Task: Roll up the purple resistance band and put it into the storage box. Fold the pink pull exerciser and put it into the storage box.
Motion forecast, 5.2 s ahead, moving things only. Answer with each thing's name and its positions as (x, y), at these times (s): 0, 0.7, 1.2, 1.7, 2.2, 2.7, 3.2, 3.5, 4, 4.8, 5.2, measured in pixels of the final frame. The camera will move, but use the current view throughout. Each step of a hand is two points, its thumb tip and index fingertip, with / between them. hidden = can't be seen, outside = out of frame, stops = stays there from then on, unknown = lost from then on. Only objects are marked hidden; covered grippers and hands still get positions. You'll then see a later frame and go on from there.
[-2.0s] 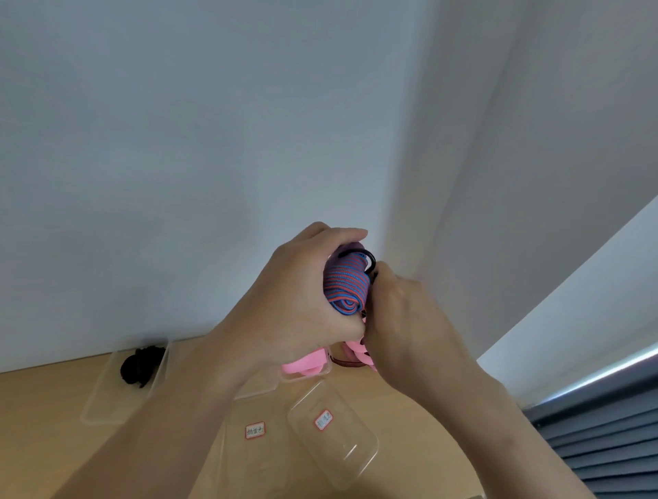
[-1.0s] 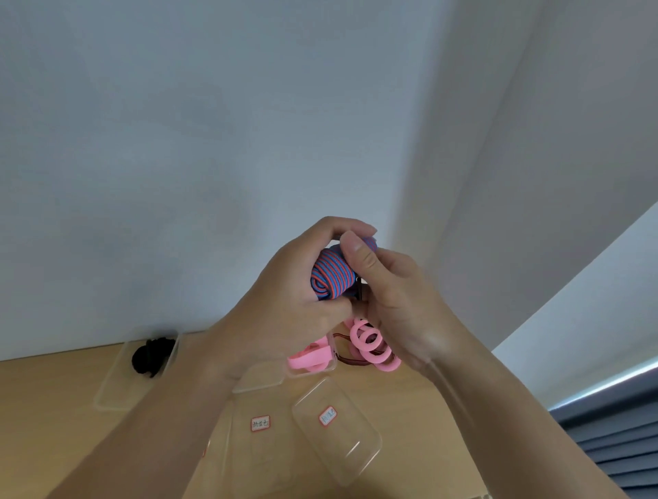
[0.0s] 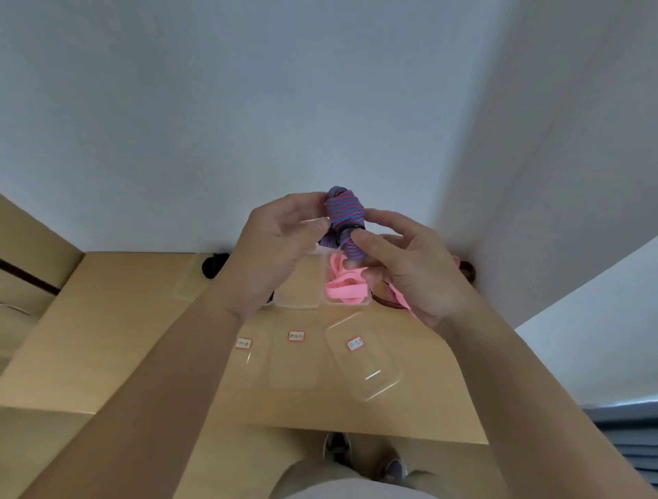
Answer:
purple striped resistance band: (345, 219) (267, 254) (256, 269) (269, 270) (267, 271) (272, 273) (264, 268) (266, 270) stops
pink figure-eight pull exerciser: (401, 298) (401, 298) (401, 298) (401, 298) (401, 298) (401, 298) (401, 298) (401, 298) (401, 298) (401, 298) (433, 268)
left hand: (324, 223)/(329, 197) (262, 254)/(263, 241) (248, 256)/(257, 252) (234, 285)/(243, 286) (253, 280)/(256, 286) (251, 281)/(260, 281) (252, 274)/(254, 275) (285, 268)/(283, 253) (375, 304)/(369, 279) (399, 290)/(398, 292) (412, 271)/(411, 280)
right hand: (356, 236)/(357, 215) (257, 288)/(259, 227) (249, 284)/(251, 250) (262, 280)/(263, 253) (256, 278)/(265, 264) (271, 277)/(278, 272) (266, 268)/(277, 262) (308, 259)/(329, 247) (427, 302)/(436, 300) (449, 305)/(448, 312) (432, 279)/(424, 281)

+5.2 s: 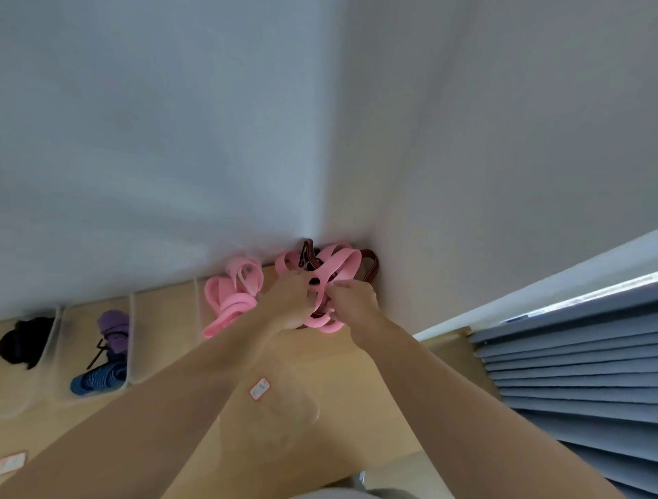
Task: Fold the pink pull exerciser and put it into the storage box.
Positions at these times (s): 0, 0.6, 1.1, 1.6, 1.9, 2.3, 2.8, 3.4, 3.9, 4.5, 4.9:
pink figure-eight pull exerciser: (333, 274) (336, 281) (388, 258) (419, 322) (434, 302) (390, 272) (286, 244) (154, 352) (51, 308) (163, 295) (219, 291)
left hand: (308, 289)/(309, 300) (339, 282)/(335, 285) (399, 257)/(424, 259) (500, 331)/(520, 307) (579, 364)/(528, 261) unknown
right hand: (332, 296)/(324, 301) (345, 285)/(340, 280) (422, 243)/(427, 243) (531, 301)/(555, 303) (559, 273)/(521, 256) unknown

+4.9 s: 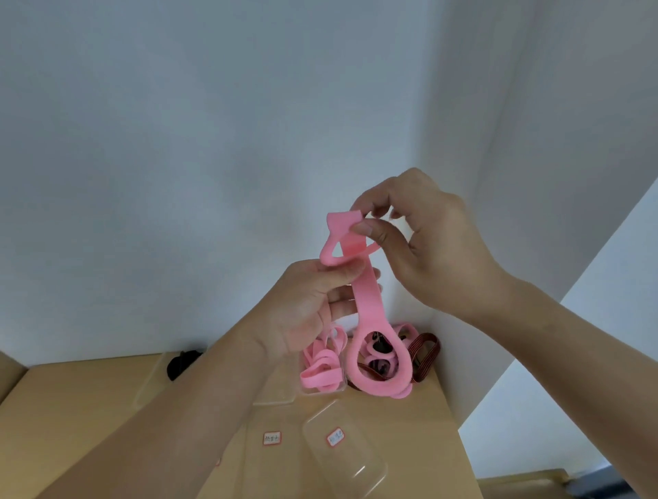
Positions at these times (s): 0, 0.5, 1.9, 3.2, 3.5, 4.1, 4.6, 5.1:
pink figure-eight pull exerciser: (364, 286) (374, 260) (374, 268) (358, 251) (359, 252) (356, 277) (383, 310) (370, 264)
left hand: (363, 268)/(370, 267) (368, 251)/(381, 241) (374, 237)/(368, 229) (377, 280)/(369, 224) (378, 278)/(373, 226) (369, 309)/(383, 281) (377, 332)/(382, 326) (363, 283)/(371, 251)
right hand: (362, 216)/(358, 213) (403, 250)/(389, 256) (403, 303)/(392, 293) (376, 236)/(385, 241) (386, 227)/(375, 227) (376, 244)/(365, 225) (408, 225)/(393, 229) (382, 258)/(376, 250)

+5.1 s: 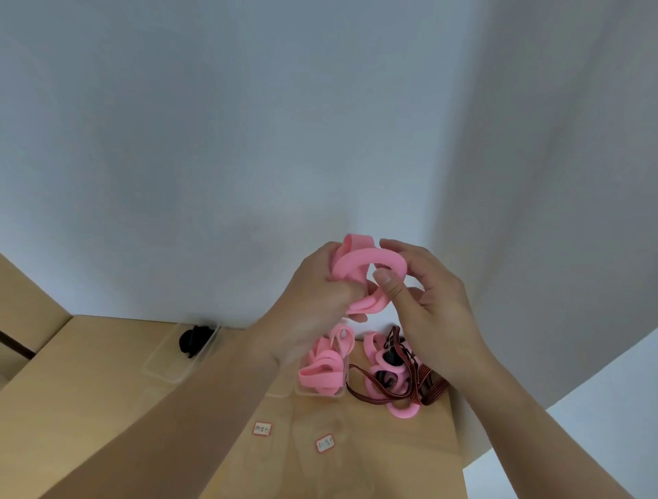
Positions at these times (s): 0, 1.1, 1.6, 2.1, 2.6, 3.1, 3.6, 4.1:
pink figure-eight pull exerciser: (366, 271) (361, 282) (359, 278) (365, 288) (367, 310) (355, 327) (351, 313) (277, 329)
left hand: (356, 291)/(373, 256) (356, 317)/(380, 312) (341, 303)/(362, 287) (387, 270)/(373, 283) (391, 304)/(377, 297) (378, 323)/(361, 319) (330, 297)/(350, 311) (266, 310)/(276, 315)
right hand: (379, 266)/(372, 257) (393, 246)/(378, 241) (392, 249)/(385, 249) (393, 260)/(391, 253) (380, 281)/(379, 274) (361, 292)/(346, 282) (359, 290)/(353, 272) (299, 314)/(295, 298)

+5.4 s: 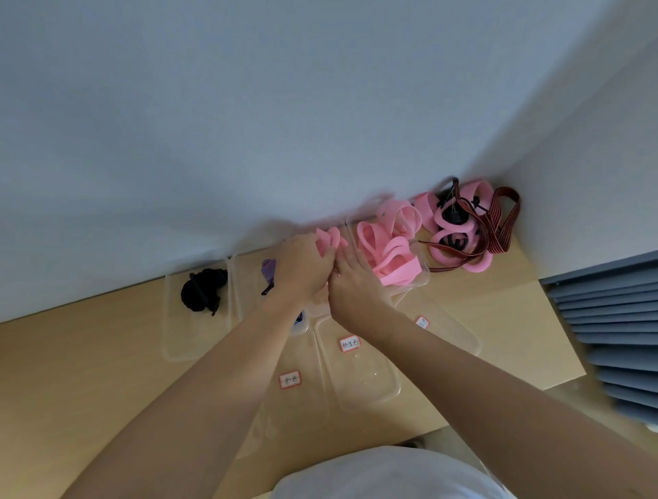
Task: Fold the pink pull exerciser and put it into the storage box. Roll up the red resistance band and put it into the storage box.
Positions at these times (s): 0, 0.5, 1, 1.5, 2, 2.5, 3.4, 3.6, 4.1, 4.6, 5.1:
pink figure-eight pull exerciser: (329, 242) (325, 250) (327, 241) (329, 249) (331, 256) stops
red striped resistance band: (487, 226) (487, 226) (487, 226) (487, 226) (487, 226) (487, 226) (494, 214) (500, 217) (508, 248) (502, 248) (499, 248)
left hand: (330, 239)/(321, 255) (314, 236)/(315, 225) (316, 252)/(313, 247) (380, 240)/(375, 229) (499, 250)/(475, 218) (521, 259)/(498, 242) (491, 231)/(508, 220) (493, 225)/(509, 211) (504, 247)/(509, 232) (496, 250)/(499, 259) (492, 236)/(489, 248)
right hand: (341, 288)/(331, 255) (346, 288)/(339, 270) (334, 286)/(328, 275) (414, 241)/(413, 212) (548, 239)/(543, 219) (571, 239)/(559, 238) (494, 222)/(493, 224) (506, 221)/(508, 226) (521, 243)/(505, 240) (501, 240)/(512, 245) (503, 226)/(501, 231)

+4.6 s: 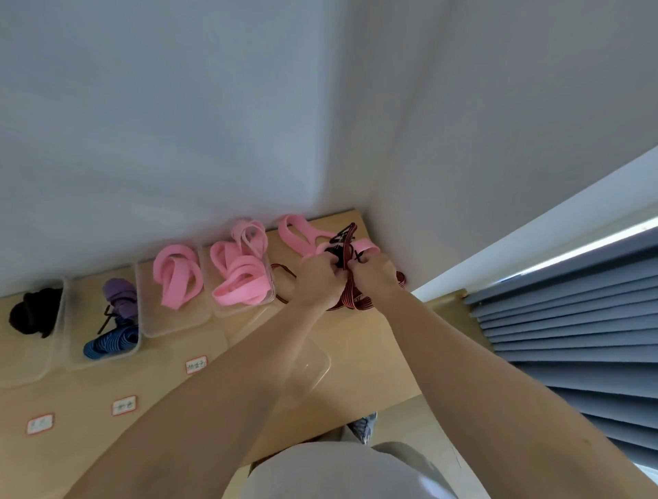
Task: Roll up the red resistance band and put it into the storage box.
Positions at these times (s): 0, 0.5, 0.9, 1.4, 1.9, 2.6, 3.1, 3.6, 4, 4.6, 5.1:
red striped resistance band: (350, 268) (346, 268) (349, 269) (349, 267) (394, 264) (460, 328) (473, 358) (396, 312) (359, 256) (392, 265) (409, 202)
left hand: (341, 270)/(340, 278) (337, 256)/(334, 267) (336, 231)/(339, 239) (310, 239)/(312, 241) (364, 224)/(376, 206) (474, 260)/(479, 248) (484, 291)/(489, 282) (340, 201)/(357, 205) (291, 196)/(303, 137) (386, 208)/(394, 158) (348, 53)/(367, 34)
right hand: (351, 260)/(361, 265) (352, 247)/(346, 251) (356, 247)/(348, 255) (359, 239)/(348, 237) (396, 238)/(389, 216) (475, 311)/(468, 286) (478, 363)/(480, 314) (402, 292)/(403, 274) (381, 220)/(394, 175) (405, 174)/(390, 183) (422, 127)/(370, 140)

